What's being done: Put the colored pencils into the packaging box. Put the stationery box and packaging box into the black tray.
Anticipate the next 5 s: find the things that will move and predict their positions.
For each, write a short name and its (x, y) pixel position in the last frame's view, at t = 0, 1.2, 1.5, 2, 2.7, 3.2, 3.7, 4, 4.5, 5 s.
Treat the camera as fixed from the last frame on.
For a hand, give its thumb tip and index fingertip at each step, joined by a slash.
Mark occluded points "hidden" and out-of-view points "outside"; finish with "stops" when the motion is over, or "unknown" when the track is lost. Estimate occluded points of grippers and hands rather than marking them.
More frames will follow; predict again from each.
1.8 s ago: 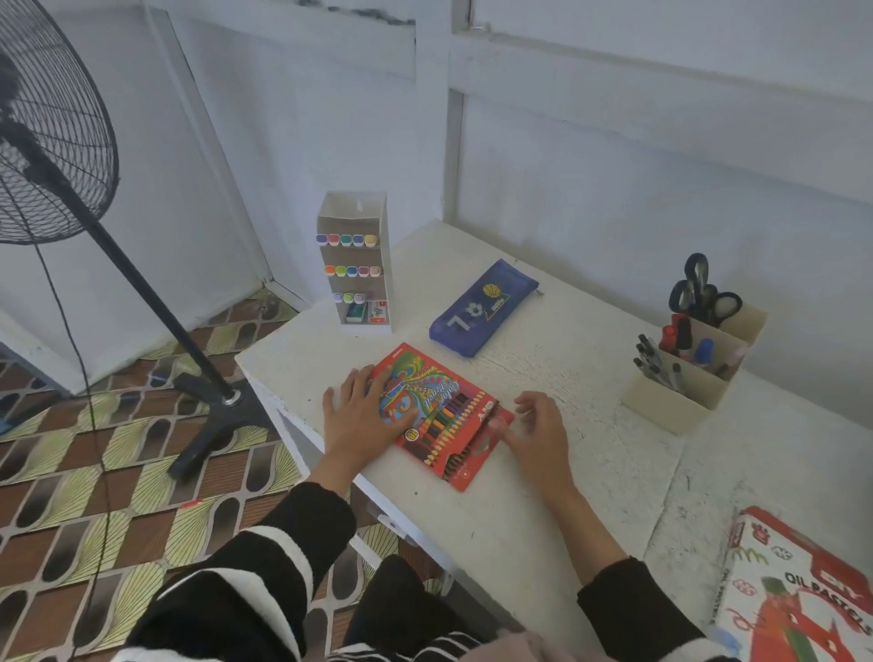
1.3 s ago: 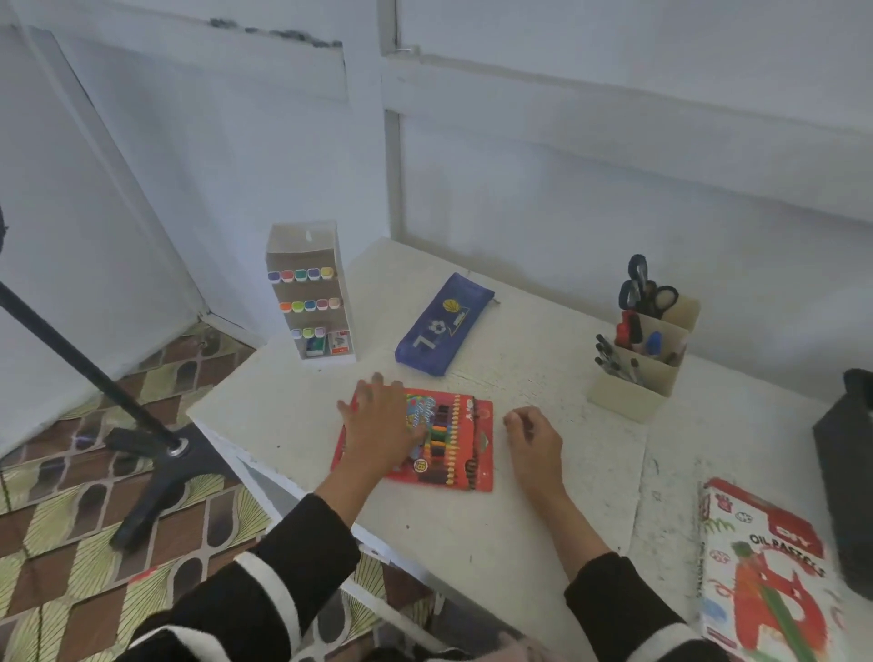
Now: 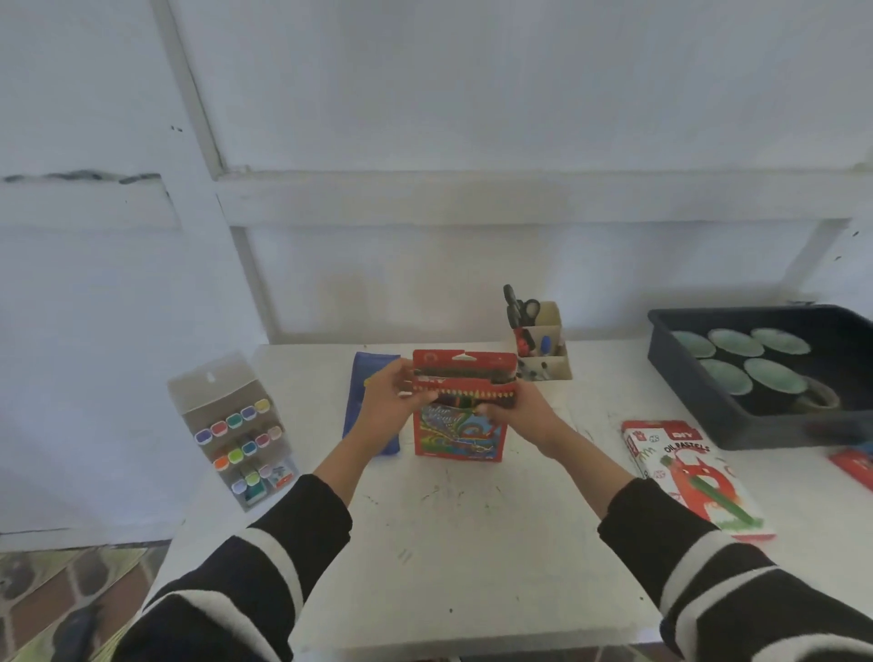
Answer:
red colored pencil box: (462, 410) (469, 522) (466, 473) stops
left hand: (434, 385)/(427, 368) (479, 487)/(479, 461) (643, 547)/(661, 545) outside outside outside outside (859, 344)/(844, 338) (871, 349)/(817, 353) outside/(820, 364)
right hand: (473, 407)/(475, 389) (597, 508)/(585, 488) (760, 545)/(738, 526) outside outside outside outside outside outside outside/(868, 383)

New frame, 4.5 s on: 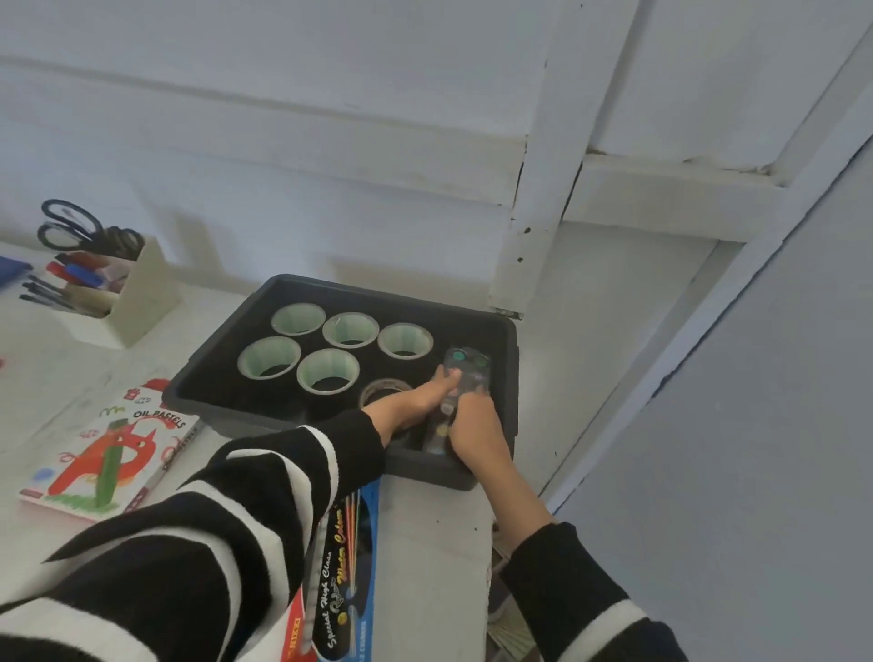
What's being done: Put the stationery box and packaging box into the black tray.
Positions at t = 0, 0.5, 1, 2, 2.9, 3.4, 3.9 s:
clear case of paint pots: (458, 396) (459, 396) (456, 396) (432, 420) hidden hidden hidden
red and blue watercolor box: (336, 573) (336, 573) (336, 573) (363, 595) (489, 385) (473, 396) (474, 396)
left hand: (463, 370)/(444, 366) (439, 442)/(441, 379) (441, 430)/(448, 391) (360, 605)/(358, 544) (479, 389)/(477, 364) (462, 397)/(454, 376) (435, 376)/(443, 353)
right hand: (466, 414)/(468, 407) (452, 413)/(454, 411) (453, 414)/(451, 408) (400, 594)/(409, 570) (491, 392)/(508, 362) (471, 400)/(475, 368) (470, 403)/(477, 375)

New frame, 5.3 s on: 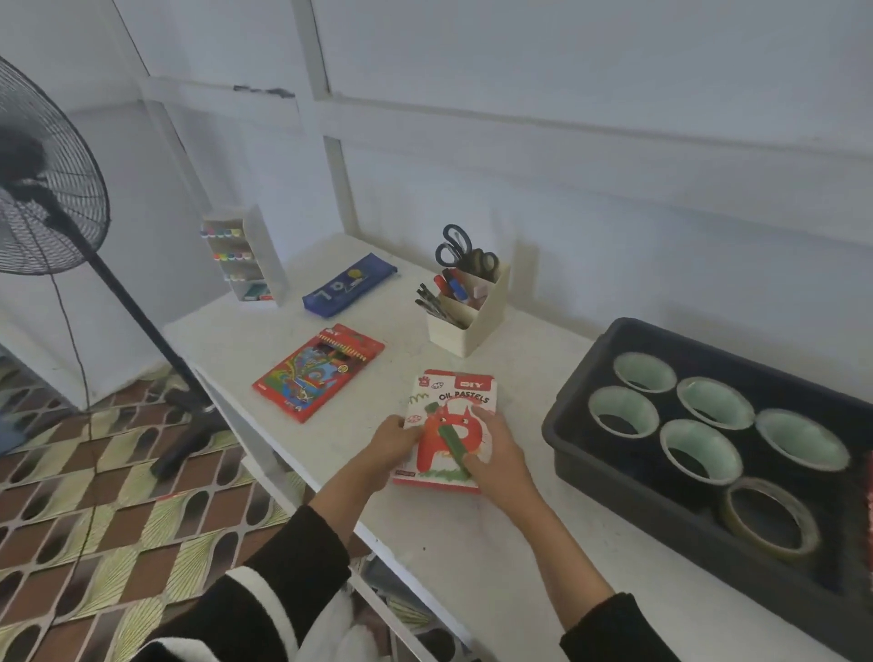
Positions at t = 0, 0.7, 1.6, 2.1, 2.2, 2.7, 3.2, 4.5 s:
red colored pencil box: (319, 370) (319, 370) (319, 370) (319, 370) (319, 370) (319, 370) (324, 370) (618, 369)
oil pastels box: (449, 429) (722, 389) outside outside outside outside stops
left hand: (423, 424)/(417, 427) (685, 386)/(663, 365) outside/(871, 490) (871, 548)/(856, 474) (838, 497)/(825, 450) (403, 379)/(426, 363) (301, 385)/(280, 363) (577, 369)/(583, 352)
right hand: (450, 432)/(470, 400) (741, 400)/(785, 361) outside outside outside (495, 429)/(476, 413) (342, 393)/(353, 374) (639, 361)/(655, 354)

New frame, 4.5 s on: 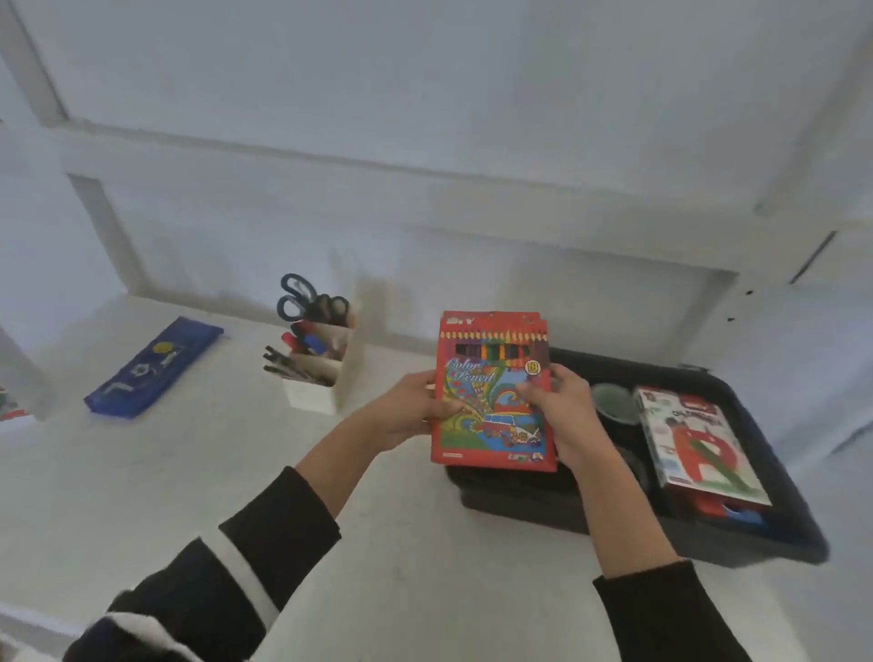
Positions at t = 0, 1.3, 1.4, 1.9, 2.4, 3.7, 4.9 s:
red colored pencil box: (494, 390) (690, 438) (700, 438) stops
cream pen holder with scissors: (318, 359) (318, 359) (318, 359) (318, 359) (323, 356) (427, 377) hidden
blue pencil case: (154, 366) (154, 366) (154, 366) (154, 366) (154, 366) (154, 366) (175, 367)
left hand: (467, 405)/(466, 386) (663, 433)/(644, 410) (628, 410)/(624, 385) (285, 404)/(292, 382) (270, 417)/(271, 389) (413, 409)/(405, 400) (145, 421)/(141, 378)
right hand: (515, 382)/(524, 372) (697, 440)/(693, 414) (666, 425)/(654, 400) (368, 419)/(349, 407) (327, 376)/(365, 360) (442, 404)/(434, 402) (200, 371)/(181, 344)

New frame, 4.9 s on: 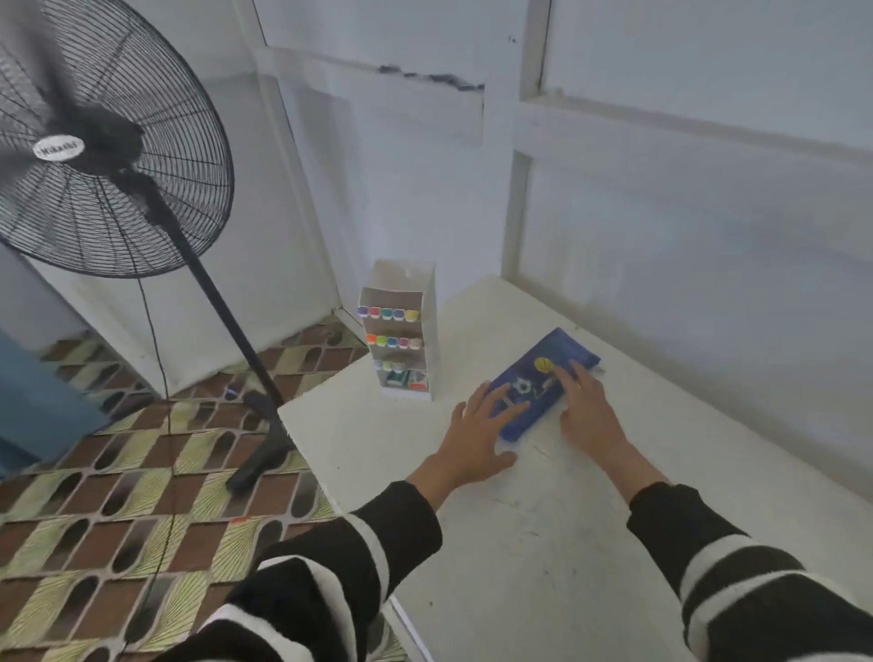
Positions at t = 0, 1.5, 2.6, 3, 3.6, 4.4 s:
blue pencil case: (536, 382) outside outside outside outside outside
left hand: (518, 452)/(523, 399) outside outside outside outside outside
right hand: (572, 409)/(558, 367) outside outside outside outside outside

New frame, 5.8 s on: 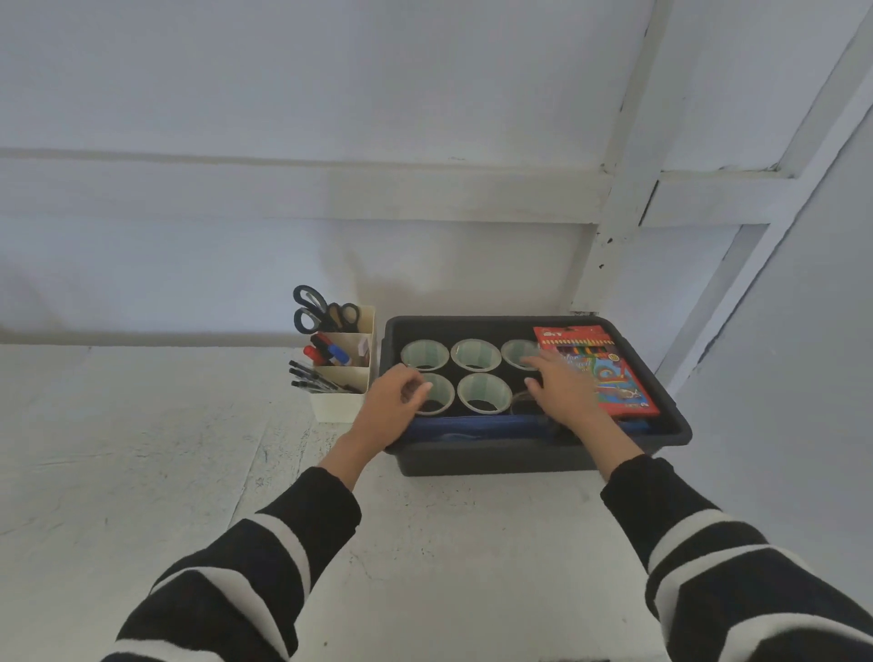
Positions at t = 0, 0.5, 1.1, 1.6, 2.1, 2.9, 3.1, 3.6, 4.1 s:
white tiered marker organizer: hidden outside outside outside (99, 334) (256, 352) (258, 352) (266, 352) (266, 352)
left hand: (428, 388)/(424, 391) (126, 439)/(135, 435) outside outside (9, 283)/(54, 285) (206, 288)/(248, 299) (209, 294)/(237, 299) stops
right hand: (526, 380)/(521, 360) (219, 399)/(200, 404) outside outside (42, 272)/(67, 286) (206, 278)/(251, 300) (215, 283)/(251, 300) (242, 294)/(266, 308) (272, 307)/(270, 326)

